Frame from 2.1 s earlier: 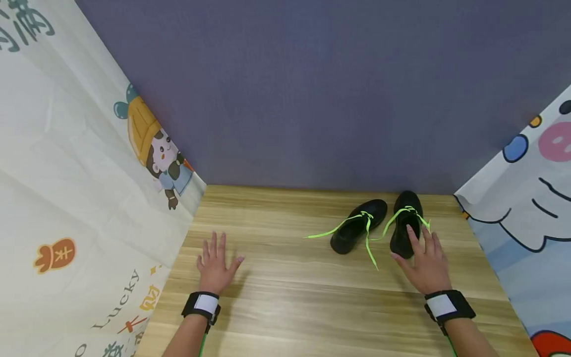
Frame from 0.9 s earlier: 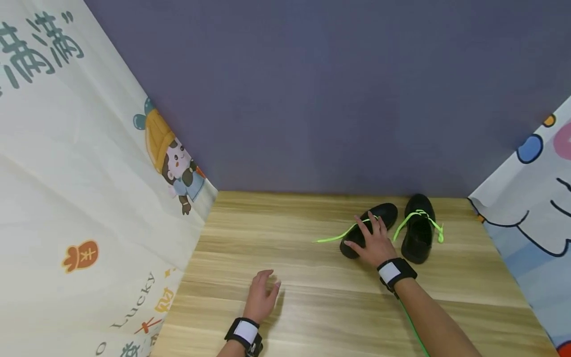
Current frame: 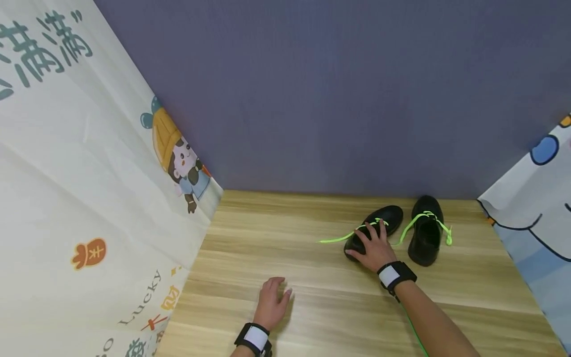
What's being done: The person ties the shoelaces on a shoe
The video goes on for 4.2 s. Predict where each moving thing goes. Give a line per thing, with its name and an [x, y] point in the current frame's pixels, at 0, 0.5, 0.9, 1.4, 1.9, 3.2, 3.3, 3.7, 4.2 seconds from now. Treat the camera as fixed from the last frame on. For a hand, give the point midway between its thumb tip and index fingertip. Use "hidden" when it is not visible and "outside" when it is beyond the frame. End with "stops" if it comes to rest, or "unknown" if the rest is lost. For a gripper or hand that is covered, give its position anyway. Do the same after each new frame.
black leather shoe: [374, 232] [368, 241] [364, 246] [357, 255] [348, 267] [339, 293] stops
neon green shoelace: [378, 222] [372, 231] [367, 236] [362, 244] [352, 256] [340, 279] stops
left hand: [289, 287] [289, 284] [291, 279] [297, 277] [304, 279] [328, 287] [330, 286] [336, 288] [335, 295]
right hand: [356, 242] [353, 256] [349, 265] [343, 277] [336, 295] [330, 320] [333, 309] [345, 284] [353, 285]

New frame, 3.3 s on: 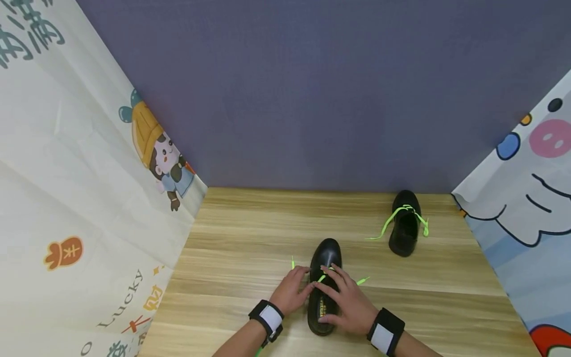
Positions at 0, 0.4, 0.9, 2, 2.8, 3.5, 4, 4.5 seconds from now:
left hand: [316, 279] [322, 281] [321, 288] [312, 289] [306, 286] [280, 275] [281, 267] [286, 258]
right hand: [319, 301] [330, 276] [337, 278] [335, 284] [341, 288] [373, 276] [373, 267] [365, 258]

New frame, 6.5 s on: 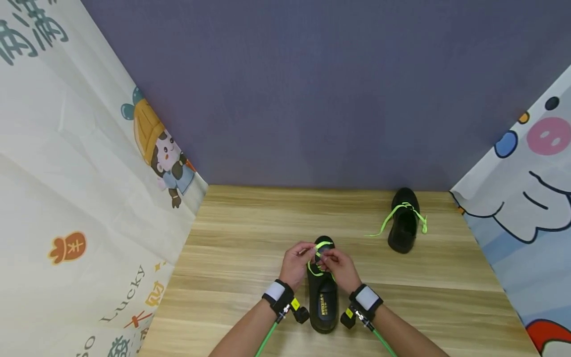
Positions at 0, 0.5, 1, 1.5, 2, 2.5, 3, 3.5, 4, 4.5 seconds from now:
right hand: [325, 258] [323, 258] [327, 252] [328, 255] [330, 256] [332, 257] [334, 255] [331, 267] [331, 266] [337, 262]

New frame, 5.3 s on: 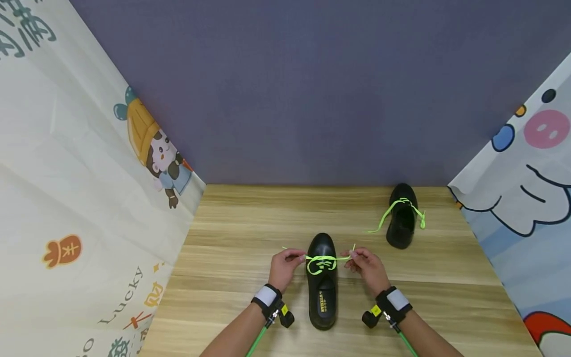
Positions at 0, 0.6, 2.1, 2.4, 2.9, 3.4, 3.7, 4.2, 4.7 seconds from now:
left hand: [308, 257] [294, 260] [283, 274] [284, 276] [283, 274] [279, 272] [285, 269] [320, 268] [319, 277]
right hand: [354, 256] [369, 256] [389, 266] [388, 267] [388, 268] [393, 264] [380, 263] [342, 267] [338, 276]

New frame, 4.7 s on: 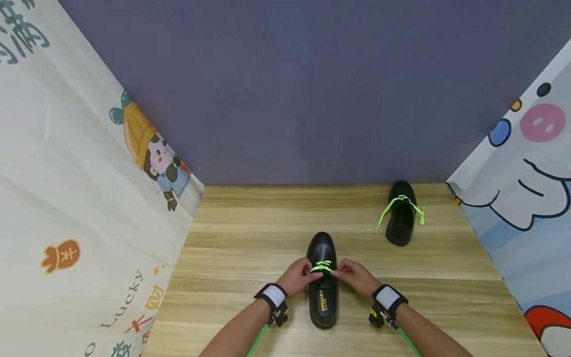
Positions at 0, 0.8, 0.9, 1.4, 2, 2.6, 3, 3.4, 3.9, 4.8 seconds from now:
left hand: [319, 276] [310, 272] [309, 269] [310, 258] [317, 251] [321, 252] [322, 252] stops
right hand: [338, 275] [347, 275] [347, 272] [344, 262] [336, 254] [334, 251] [333, 249] [332, 250] stops

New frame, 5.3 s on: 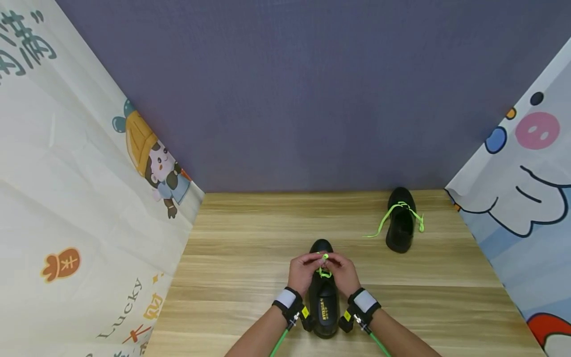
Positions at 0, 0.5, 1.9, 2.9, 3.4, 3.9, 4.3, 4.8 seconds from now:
right hand: [327, 260] [327, 257] [324, 264] [326, 265] [326, 268] [327, 268] [327, 267] [329, 274]

